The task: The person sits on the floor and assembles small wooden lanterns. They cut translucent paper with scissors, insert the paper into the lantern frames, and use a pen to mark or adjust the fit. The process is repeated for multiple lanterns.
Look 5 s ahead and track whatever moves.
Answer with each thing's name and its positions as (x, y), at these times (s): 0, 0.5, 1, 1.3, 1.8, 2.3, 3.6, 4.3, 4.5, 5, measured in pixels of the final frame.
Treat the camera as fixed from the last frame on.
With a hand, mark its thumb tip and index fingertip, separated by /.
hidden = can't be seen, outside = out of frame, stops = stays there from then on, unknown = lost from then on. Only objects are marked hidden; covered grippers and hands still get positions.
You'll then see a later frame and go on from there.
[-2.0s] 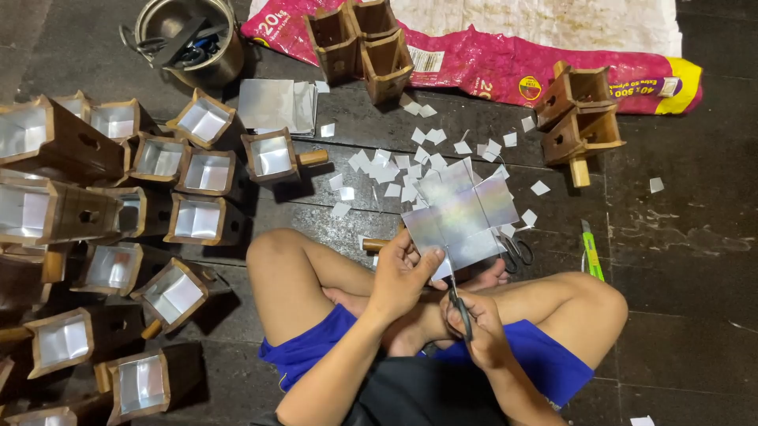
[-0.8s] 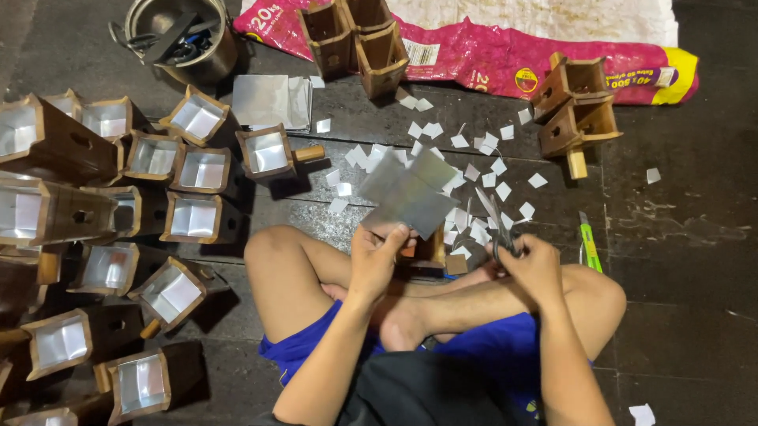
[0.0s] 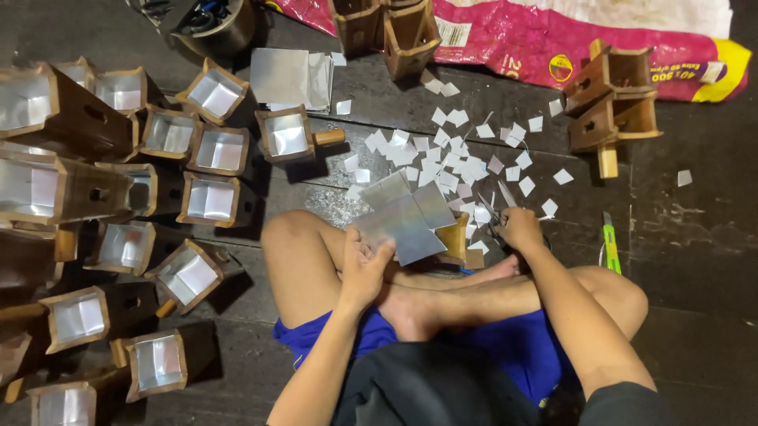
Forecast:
cross-shaped silver sheet: (403, 220) (398, 211) (385, 211) (383, 215) (420, 226) (436, 226) (473, 261) (480, 271) stops
wooden lantern frame with peg: (449, 241) (445, 249) (447, 221) (432, 212) hidden hidden (434, 228) stops
small brown square template: (475, 258) (475, 258) (475, 258) (475, 258) (490, 258) (515, 257) (474, 269) (482, 278) stops
left hand: (397, 241)/(380, 228) (387, 233)/(374, 225) (376, 234)/(364, 228) (378, 244)/(368, 237) (412, 259)/(406, 230) (420, 234)/(426, 257) (469, 269)/(461, 275) (464, 272)/(448, 279) (457, 271)/(440, 276) (459, 275)/(448, 276)
right hand: (499, 230)/(504, 229) (465, 238)/(469, 228) (451, 202)/(449, 196) (447, 186)/(459, 175) (472, 267)/(467, 242) (500, 245)/(516, 251) (494, 281)/(526, 235) (489, 286)/(506, 274) (498, 290)/(506, 265) (500, 292)/(508, 268)

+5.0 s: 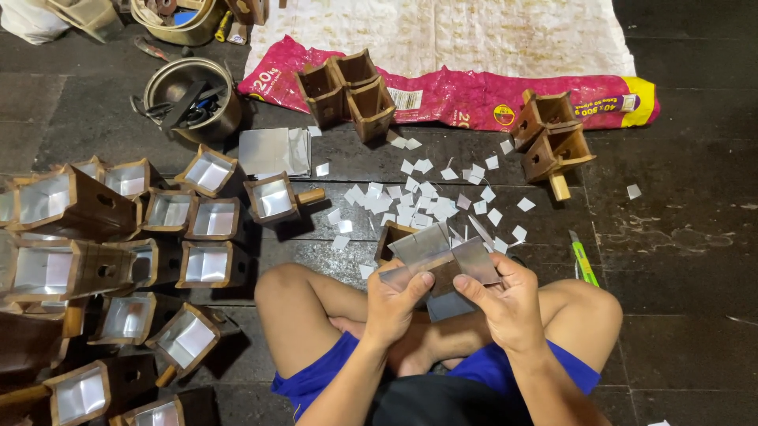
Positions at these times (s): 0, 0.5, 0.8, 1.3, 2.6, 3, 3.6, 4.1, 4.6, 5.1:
cross-shaped silver sheet: (441, 271) (434, 265) (436, 261) (451, 271) (455, 265) (455, 265) (455, 265) (455, 264) (448, 259) (448, 260)
small brown square template: (443, 277) (444, 273) (448, 268) (455, 266) (455, 259) (455, 259) (455, 259) (455, 258) (451, 253) hidden
left hand: (426, 279)/(418, 283) (433, 275)/(423, 287) (436, 272)/(428, 281) (444, 269)/(434, 244) (446, 263)/(420, 235) (446, 262)/(419, 235) (446, 262)/(421, 236) (448, 263)/(422, 239) (452, 257)/(414, 225) (434, 260)/(434, 235)
right hand: (461, 286)/(464, 265) (457, 277)/(461, 277) (463, 271)/(469, 271) (463, 260)/(470, 243) (451, 276)/(473, 252) (451, 280)/(473, 253) (452, 277)/(473, 252) (451, 274)/(474, 258) (462, 254)/(467, 259) (456, 254)/(463, 235)

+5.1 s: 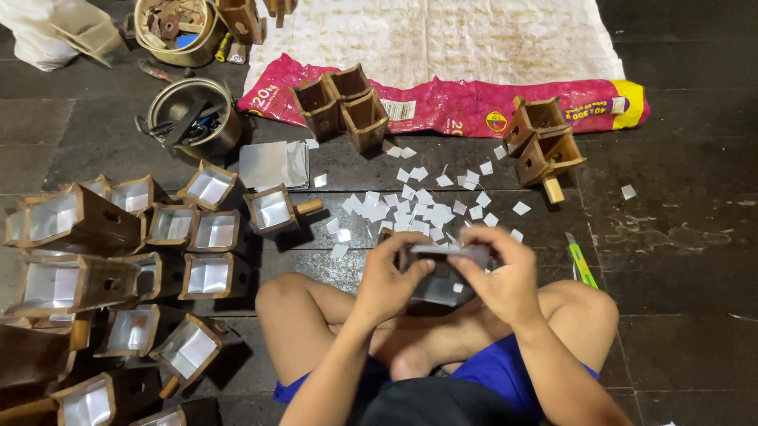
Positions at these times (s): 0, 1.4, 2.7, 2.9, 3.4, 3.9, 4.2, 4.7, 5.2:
cross-shaped silver sheet: (444, 267) (454, 262) (457, 280) (456, 266) (452, 264) (449, 265) (442, 264) (448, 265) (455, 259)
left hand: (431, 268)/(430, 244) (441, 258)/(422, 246) (442, 272)/(448, 241) (436, 265)/(433, 236) (442, 264)/(430, 241) (439, 265)/(430, 244) (436, 259)/(428, 239) (427, 258)/(448, 238) (447, 251)/(454, 239)
right hand: (452, 261)/(458, 243) (456, 257)/(465, 262) (460, 267)/(463, 260) (453, 273)/(480, 236) (454, 264)/(463, 256) (451, 262)/(462, 262) (454, 252)/(457, 259) (458, 270)/(465, 246) (463, 259)/(468, 249)

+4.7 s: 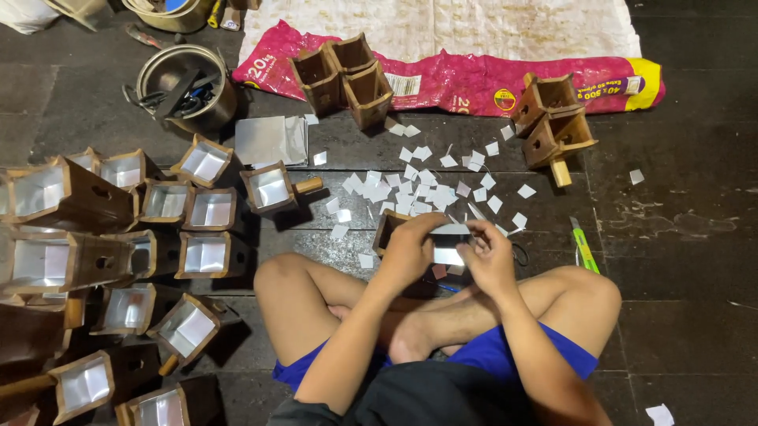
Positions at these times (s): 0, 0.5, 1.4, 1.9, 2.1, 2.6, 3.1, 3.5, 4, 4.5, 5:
cross-shaped silver sheet: (448, 245) (456, 240) (451, 247) (444, 244) (444, 242) (439, 242) (447, 230) (472, 239) (469, 240) (455, 231) (450, 233)
left hand: (427, 239)/(449, 218) (447, 231)/(455, 219) (445, 239)/(453, 224) (430, 232)/(446, 222) (426, 234)/(446, 220) (428, 237)/(439, 225) (427, 229)/(426, 207) (466, 238)/(469, 230) (462, 233)/(468, 227) (449, 223)/(455, 221) (446, 231)/(447, 224)
right hand: (458, 250)/(465, 226) (464, 239)/(469, 229) (459, 251)/(457, 243) (457, 238)/(451, 240) (454, 238)/(451, 242) (447, 244)/(441, 247) (466, 227)/(470, 213) (501, 238)/(476, 229) (493, 238)/(471, 230) (476, 228)/(457, 222) (475, 224)/(451, 220)

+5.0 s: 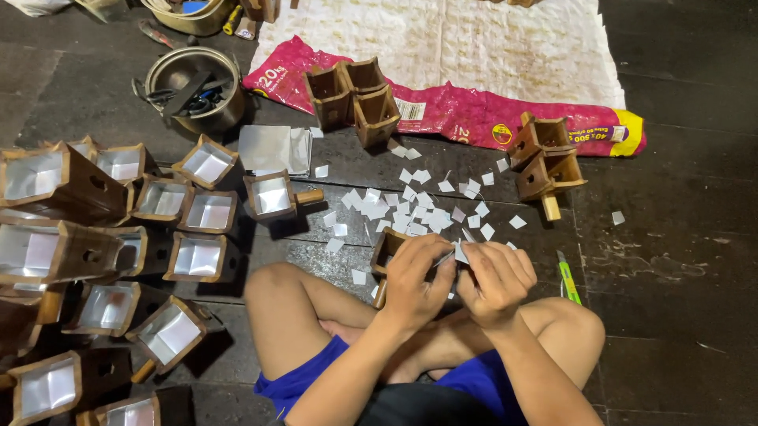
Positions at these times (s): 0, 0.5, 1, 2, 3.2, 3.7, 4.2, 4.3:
cross-shaped silver sheet: (456, 254) (454, 255) (457, 255) (458, 262) (459, 266) (464, 275) (459, 275) (457, 274)
right hand: (480, 248)/(458, 242) (474, 250)/(455, 243) (476, 249)/(458, 241) (480, 260)/(462, 253) (460, 275)/(464, 268) (465, 282)/(467, 273) (461, 277)/(459, 274) (463, 281)/(457, 272)

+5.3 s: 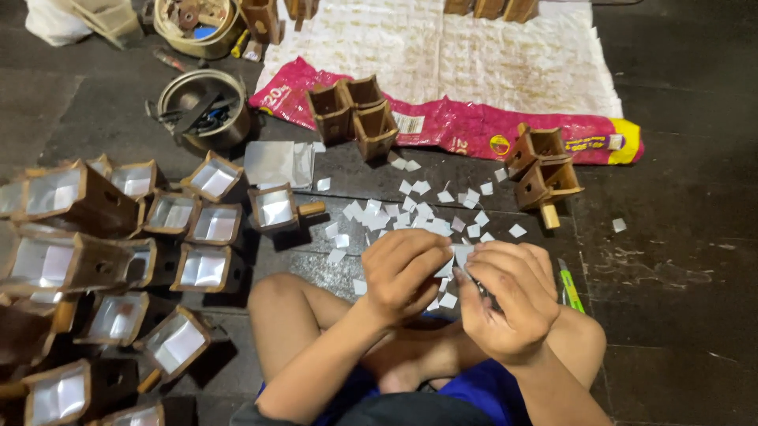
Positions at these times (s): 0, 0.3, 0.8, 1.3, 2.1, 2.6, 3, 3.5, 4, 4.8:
cross-shaped silver sheet: (461, 263) (458, 263) (458, 257) (471, 263) (458, 259) (452, 256) (445, 253) (451, 257) (454, 275) (455, 274)
left hand: (443, 270)/(448, 252) (452, 266)/(452, 254) (442, 254)/(421, 249) (456, 268)/(463, 252) (447, 263)/(450, 253) (443, 257)/(447, 250) (435, 252)/(440, 248) (442, 271)/(438, 240) (444, 269)/(449, 258) (443, 264)/(446, 257)
right hand: (460, 272)/(466, 270) (455, 280)/(456, 275) (492, 265)/(493, 242) (480, 279)/(484, 248) (465, 270)/(467, 247) (471, 261)/(457, 245) (465, 255)/(453, 243) (477, 263)/(463, 251) (466, 292)/(468, 272) (466, 289)/(464, 274)

